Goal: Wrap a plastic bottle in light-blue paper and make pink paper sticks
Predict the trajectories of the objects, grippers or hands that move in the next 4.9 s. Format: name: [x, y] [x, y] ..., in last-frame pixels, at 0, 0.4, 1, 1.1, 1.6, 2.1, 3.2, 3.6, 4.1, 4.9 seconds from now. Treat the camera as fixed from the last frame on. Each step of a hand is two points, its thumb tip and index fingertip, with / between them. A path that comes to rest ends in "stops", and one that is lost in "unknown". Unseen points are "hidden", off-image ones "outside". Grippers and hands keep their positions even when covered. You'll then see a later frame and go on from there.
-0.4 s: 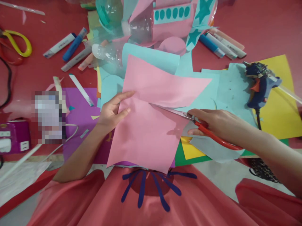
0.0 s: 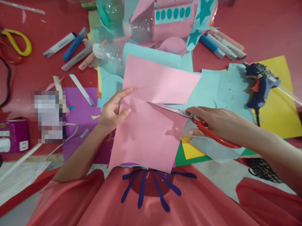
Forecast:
scissors with red and yellow handles: [194, 119] [190, 120] [191, 121] [191, 121] [186, 121] [185, 120] [185, 121] [182, 120] [181, 120] [179, 119]
large pink paper sheet: [150, 121] [151, 122] [152, 122] [152, 122] [154, 125] [153, 125] [153, 125] [153, 126] stops
left hand: [134, 109]/[133, 90] [136, 113]/[136, 92] [137, 113]/[136, 92] [137, 114]/[136, 92] [140, 117]/[139, 93] [141, 117]/[140, 94] [133, 109]/[134, 92] [135, 111]/[137, 94] stops
right hand: [184, 129]/[185, 116] [179, 129]/[182, 118] [181, 130]/[183, 119] [182, 131]/[184, 119] [176, 132]/[180, 119] [175, 129]/[179, 118] [175, 133]/[179, 120] [173, 131]/[177, 120] [172, 131]/[175, 120] [174, 127]/[175, 119]

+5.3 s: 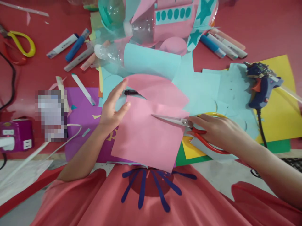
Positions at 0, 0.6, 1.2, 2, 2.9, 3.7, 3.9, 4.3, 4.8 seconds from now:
scissors with red and yellow handles: [191, 124] [205, 108] [211, 99] stops
large pink paper sheet: [149, 133] [170, 137] stops
small pink paper piece: [156, 89] [136, 78] [125, 77] [173, 73] [149, 100] [155, 103] [163, 106] [161, 107] [161, 109]
left hand: [131, 106]/[127, 81] [102, 89]/[98, 81] [94, 88]/[86, 79] [144, 99]/[145, 88] [138, 103]/[138, 106] [143, 107]/[144, 111] [147, 112]/[149, 118] [155, 112]/[144, 87] [154, 112]/[146, 92]
right hand: [194, 127]/[187, 120] [214, 114]/[202, 104] [166, 103]/[158, 98] [195, 94]/[192, 84] [170, 110]/[170, 91] [169, 106]/[168, 86] [159, 110]/[164, 96] [161, 108]/[164, 96] [169, 107]/[166, 90]

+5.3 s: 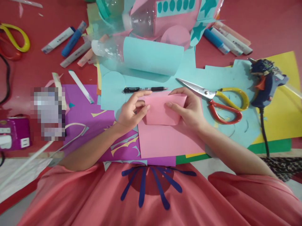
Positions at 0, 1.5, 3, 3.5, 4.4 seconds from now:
small pink paper piece: [162, 109] [163, 109] [152, 99] [152, 99] [151, 96]
left hand: [152, 107]/[152, 96] [149, 106]/[152, 97] [137, 94]/[132, 80] [136, 93]/[131, 79] [135, 91]/[129, 78]
right hand: [166, 103]/[169, 97] [165, 102]/[171, 99] [170, 100]/[168, 97] [169, 103]/[165, 87] [169, 109]/[165, 77]

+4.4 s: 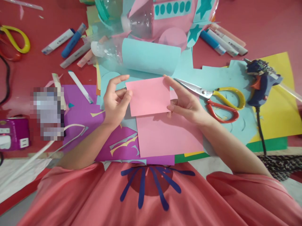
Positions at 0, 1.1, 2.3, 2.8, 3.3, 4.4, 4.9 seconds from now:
small pink paper piece: [149, 96] [150, 97] [156, 122] [151, 109] [152, 111] [159, 95] [151, 90]
left hand: [133, 91]/[128, 78] [136, 94]/[131, 79] [151, 111]/[147, 117] [140, 96]/[134, 102] [144, 97]/[135, 104] [144, 103]/[137, 96] [146, 107]/[150, 98]
right hand: [167, 108]/[163, 77] [169, 99]/[165, 92] [165, 112]/[164, 116] [167, 103]/[166, 104] [167, 102]/[167, 107] [170, 98]/[171, 89] [173, 92]/[173, 84]

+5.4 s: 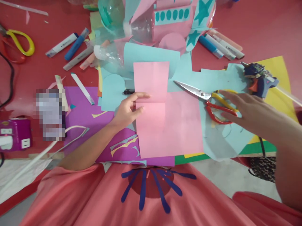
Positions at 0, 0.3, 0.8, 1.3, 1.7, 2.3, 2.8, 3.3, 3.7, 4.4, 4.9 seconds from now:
scissors with red and yellow handles: [209, 98] [209, 97] [218, 98] [210, 117] [202, 116] [199, 114] [199, 114] [199, 114] [198, 113] [193, 114] [190, 115]
small pink paper piece: [152, 91] [152, 91] [149, 89] [150, 89] [154, 92] [155, 92] [155, 92] [155, 91] [155, 91] [157, 91] [159, 92]
left hand: [144, 108]/[150, 98] [144, 108]/[150, 98] [143, 107]/[146, 95] [141, 110]/[146, 97] [144, 114]/[152, 102] [144, 114]/[152, 103] [144, 114]/[152, 102] [144, 113]/[152, 98] [144, 114]/[154, 98] [146, 115]/[153, 99] [148, 117]/[155, 100]
right hand: [218, 110]/[215, 93] [212, 109]/[204, 92] [222, 103]/[214, 95] [203, 127]/[204, 112] [195, 128]/[193, 112] [193, 126]/[189, 112] [192, 125]/[189, 111] [194, 124]/[190, 110] [193, 123]/[189, 109] [188, 125]/[185, 111] [185, 128]/[182, 115]

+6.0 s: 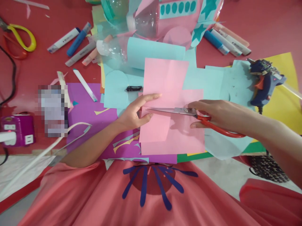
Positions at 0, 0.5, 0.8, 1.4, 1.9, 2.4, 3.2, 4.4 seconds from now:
scissors with red and yellow handles: [194, 112] [190, 112] [192, 110] [212, 97] stops
small pink paper piece: [163, 88] [164, 88] [160, 85] [148, 78] [152, 107] [149, 114] [155, 103] [156, 105]
small pink paper piece: hidden hidden hidden [158, 114] [167, 115] [157, 117] [159, 107] [160, 108]
left hand: [151, 114]/[160, 96] [151, 115]/[161, 97] [149, 111]/[158, 94] [142, 95]/[143, 91] [157, 114]/[157, 90] [154, 106]/[151, 104] [151, 106]/[157, 103] [155, 107]/[155, 105]
right hand: [189, 125]/[186, 113] [185, 124]/[183, 112] [189, 120]/[186, 110] [222, 99]/[215, 92] [161, 107]/[153, 94] [154, 107]/[158, 111] [160, 98]/[156, 106] [159, 106]/[157, 108]

